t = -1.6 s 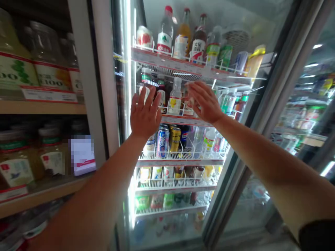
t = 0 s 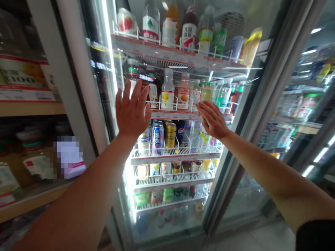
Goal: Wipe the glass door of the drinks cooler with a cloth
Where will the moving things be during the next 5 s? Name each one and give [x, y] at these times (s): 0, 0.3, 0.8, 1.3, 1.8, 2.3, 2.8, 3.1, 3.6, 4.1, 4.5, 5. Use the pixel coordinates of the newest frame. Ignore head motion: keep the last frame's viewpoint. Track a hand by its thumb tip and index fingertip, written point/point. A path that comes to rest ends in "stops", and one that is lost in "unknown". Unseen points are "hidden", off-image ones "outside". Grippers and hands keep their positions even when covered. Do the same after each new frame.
small whitish cloth: [200, 109] [210, 116] [207, 101] [176, 111] [189, 112] [187, 130] [172, 122] [160, 108] [171, 113] [172, 112] [174, 116] [180, 101]
left hand: [149, 107]/[149, 86] [148, 107]/[149, 86] [157, 120]/[160, 103] [171, 133]/[180, 120] [187, 119]/[196, 111] [179, 125]/[186, 122] [170, 125]/[181, 117] [172, 127]/[179, 110] [171, 125]/[185, 116] [170, 127]/[182, 115] [171, 128]/[183, 118] [188, 127]/[192, 109]
right hand: [203, 114]/[197, 102] [213, 120]/[209, 108] [202, 111]/[207, 92] [216, 104]/[216, 87] [227, 111]/[229, 95] [227, 111]/[229, 95] [227, 111]/[228, 96] [227, 111]/[228, 96] [228, 112]/[230, 97] stops

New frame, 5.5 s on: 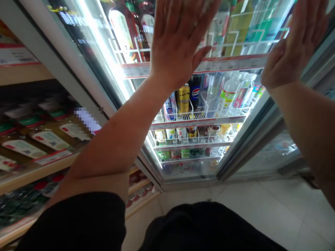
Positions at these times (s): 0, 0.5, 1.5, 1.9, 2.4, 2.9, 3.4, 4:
small whitish cloth: [171, 28] [154, 30] [138, 108] [138, 112] [137, 95] [162, 90] [183, 82] hidden
left hand: [213, 66]/[220, 20] [183, 85]/[186, 48] [150, 123]/[151, 109] [154, 127]/[153, 113] [160, 115]/[153, 96] [176, 109]/[175, 90] [187, 94]/[189, 73] [240, 65]/[237, 43]
right hand: [280, 48]/outside [280, 46]/outside [282, 43]/outside [282, 42]/outside [285, 41]/outside [283, 42]/outside [281, 44]/[300, 1] [230, 88]/[235, 57]

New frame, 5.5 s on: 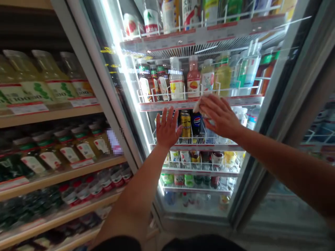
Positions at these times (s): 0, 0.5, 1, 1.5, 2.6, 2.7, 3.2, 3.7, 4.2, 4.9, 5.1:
small whitish cloth: [199, 105] [201, 106] [192, 100] [193, 102] [205, 110] [206, 118] [211, 101] [232, 59] [180, 65] [184, 75] [204, 55]
left hand: [181, 126]/[177, 111] [181, 126]/[177, 111] [181, 126]/[177, 111] [155, 115]/[147, 99] [150, 116]/[139, 99] stops
right hand: [208, 114]/[201, 101] [211, 114]/[202, 102] [201, 113]/[193, 101] [200, 115]/[192, 102] [206, 120]/[201, 107] [210, 125]/[205, 112] [217, 109]/[210, 94] [234, 75]/[232, 50] [191, 79]/[176, 62] [195, 83]/[181, 69] [208, 76]/[195, 58]

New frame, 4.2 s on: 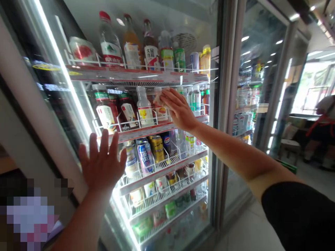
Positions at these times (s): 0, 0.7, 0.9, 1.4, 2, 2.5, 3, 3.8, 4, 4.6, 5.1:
small whitish cloth: [161, 98] [164, 106] [178, 92] [193, 98] [207, 97] [211, 100] [189, 100] [159, 118] [151, 112] [127, 127] [145, 115]
right hand: [171, 109]/[158, 96] [174, 111]/[162, 101] [182, 107]/[172, 94] [197, 107]/[190, 95] [209, 104]/[206, 93] [211, 108]/[211, 96] [193, 108]/[188, 94] [169, 124]/[155, 117] [163, 124]/[148, 117] [141, 133]/[120, 130] [157, 122]/[142, 119]

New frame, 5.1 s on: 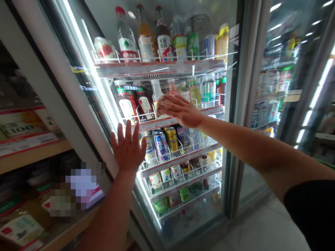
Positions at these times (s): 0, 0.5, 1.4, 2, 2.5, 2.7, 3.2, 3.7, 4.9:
small whitish cloth: [160, 105] [181, 98] [209, 103] [222, 100] [232, 98] [229, 99] [193, 108] [173, 116] [169, 108]
right hand: [171, 112]/[158, 110] [189, 108]/[177, 106] [212, 112]/[207, 105] [224, 108]/[219, 98] [230, 109]/[232, 95] [229, 105]/[230, 92] [200, 114]/[189, 107] [184, 123]/[171, 122] [178, 120]/[165, 117]

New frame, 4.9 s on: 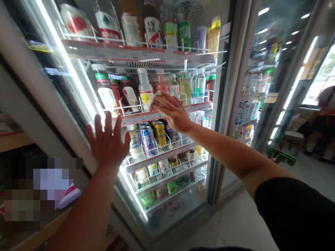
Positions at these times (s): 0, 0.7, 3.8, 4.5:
small whitish cloth: [155, 101] [152, 115] [172, 112] [175, 110]
left hand: [131, 134]/[120, 116] [129, 134]/[120, 116] [185, 130]/[192, 118] [180, 126]/[191, 114]
right hand: [166, 114]/[152, 110] [163, 122]/[148, 119] [195, 119]/[194, 107] [199, 118]/[198, 106]

